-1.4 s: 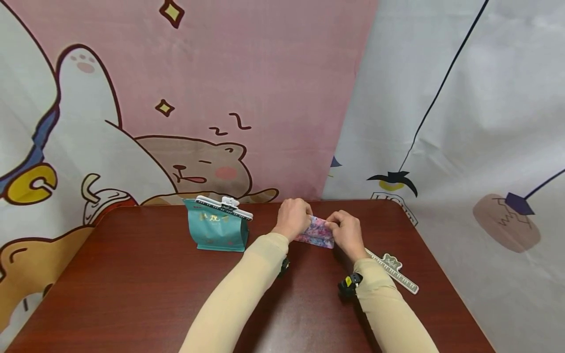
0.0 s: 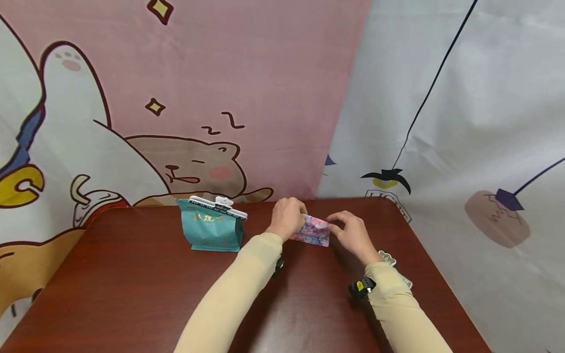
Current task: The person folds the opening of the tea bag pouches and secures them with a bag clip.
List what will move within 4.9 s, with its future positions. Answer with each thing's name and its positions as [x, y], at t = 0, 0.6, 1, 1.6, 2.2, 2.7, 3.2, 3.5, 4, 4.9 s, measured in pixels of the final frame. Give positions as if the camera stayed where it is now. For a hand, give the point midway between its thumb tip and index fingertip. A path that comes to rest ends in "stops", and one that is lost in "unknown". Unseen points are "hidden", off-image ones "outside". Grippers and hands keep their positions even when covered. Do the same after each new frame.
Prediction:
long white bag clip: [389, 262] [389, 262] [389, 262] [389, 262] [389, 262] [384, 263] [384, 263] [383, 263] [382, 260] [375, 248]
right hand: [335, 223] [349, 227] [358, 232] [372, 243] [383, 250] [389, 255] [391, 258] [390, 259] [388, 258] [383, 243]

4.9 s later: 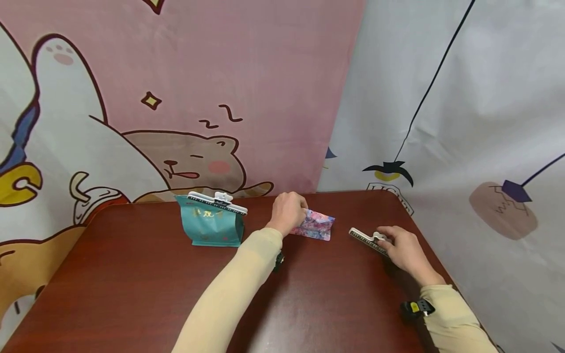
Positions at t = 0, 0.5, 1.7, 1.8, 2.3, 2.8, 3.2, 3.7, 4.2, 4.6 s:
long white bag clip: [377, 243] [369, 237] [359, 228] [358, 228] [354, 226] [352, 226] [348, 225] [346, 225] stops
right hand: [385, 237] [379, 233] [372, 225] [372, 224] [367, 223] [365, 222] [361, 221] [359, 221] stops

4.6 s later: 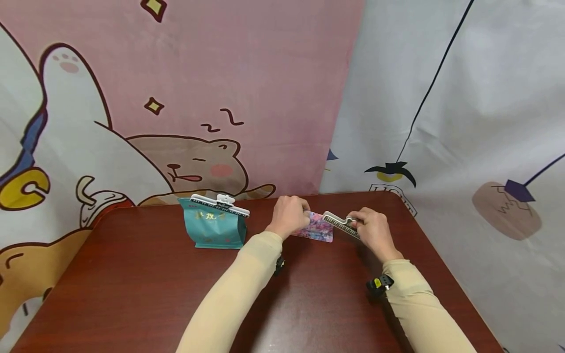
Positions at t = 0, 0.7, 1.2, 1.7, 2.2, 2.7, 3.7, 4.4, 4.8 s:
long white bag clip: [344, 225] [343, 224] [340, 223] [335, 222] [334, 222] [332, 222] [329, 221] stops
right hand: [358, 220] [357, 220] [353, 219] [349, 217] [348, 217] [346, 218] [342, 218] stops

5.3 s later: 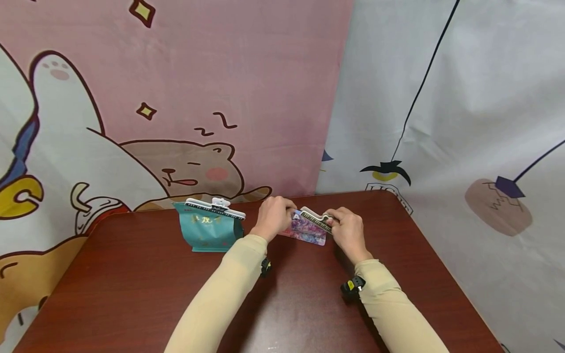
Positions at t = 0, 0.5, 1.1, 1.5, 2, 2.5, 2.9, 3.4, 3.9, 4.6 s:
long white bag clip: [320, 220] [317, 218] [316, 217] [316, 217] [312, 216] [312, 214] stops
right hand: [334, 217] [332, 215] [330, 214] [330, 214] [327, 212] stops

